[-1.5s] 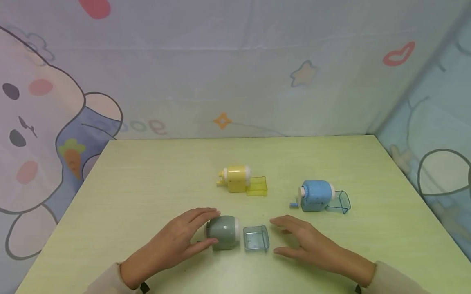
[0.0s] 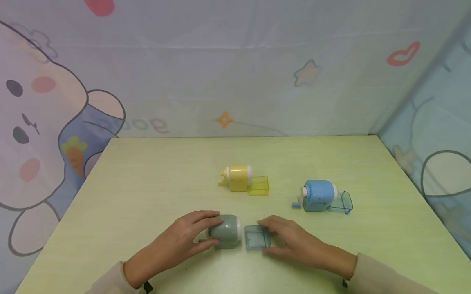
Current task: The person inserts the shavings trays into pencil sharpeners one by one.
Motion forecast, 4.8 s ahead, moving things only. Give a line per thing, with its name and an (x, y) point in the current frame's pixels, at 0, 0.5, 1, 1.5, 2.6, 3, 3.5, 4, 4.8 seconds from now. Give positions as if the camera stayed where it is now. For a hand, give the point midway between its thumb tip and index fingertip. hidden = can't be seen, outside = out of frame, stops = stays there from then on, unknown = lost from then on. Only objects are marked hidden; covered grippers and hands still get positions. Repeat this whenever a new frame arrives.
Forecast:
clear gray-green shavings tray: (258, 237) (254, 233) (249, 232) (246, 232) hidden hidden hidden hidden hidden
right hand: (265, 230) (260, 227) (255, 225) (249, 226) (239, 222) (237, 223) (235, 226) (242, 221) (270, 188)

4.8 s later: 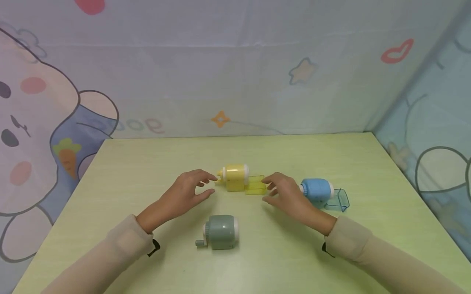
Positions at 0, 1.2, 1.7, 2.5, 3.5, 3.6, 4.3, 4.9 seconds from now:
left hand: (223, 184) (237, 173) stops
right hand: (267, 187) (265, 179) (265, 178) (260, 176) (255, 174) (255, 174) (253, 175) (251, 176)

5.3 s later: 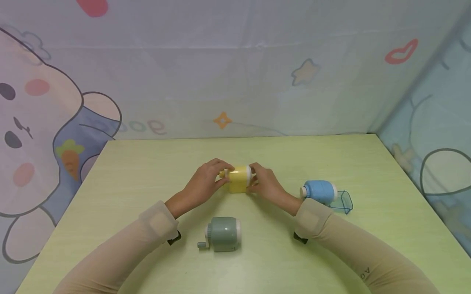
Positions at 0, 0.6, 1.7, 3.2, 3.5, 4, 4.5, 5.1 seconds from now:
right hand: (252, 178) (252, 178) (252, 177) (292, 176) (304, 173) (317, 165) (332, 166) (340, 177)

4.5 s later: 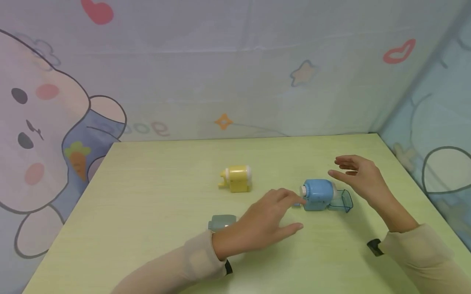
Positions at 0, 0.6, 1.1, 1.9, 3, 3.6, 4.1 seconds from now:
left hand: (304, 209) (307, 204) (311, 199) (312, 194) (313, 190) stops
right hand: (331, 164) (339, 176) (341, 184) (339, 193) (338, 195) (334, 192) (332, 192)

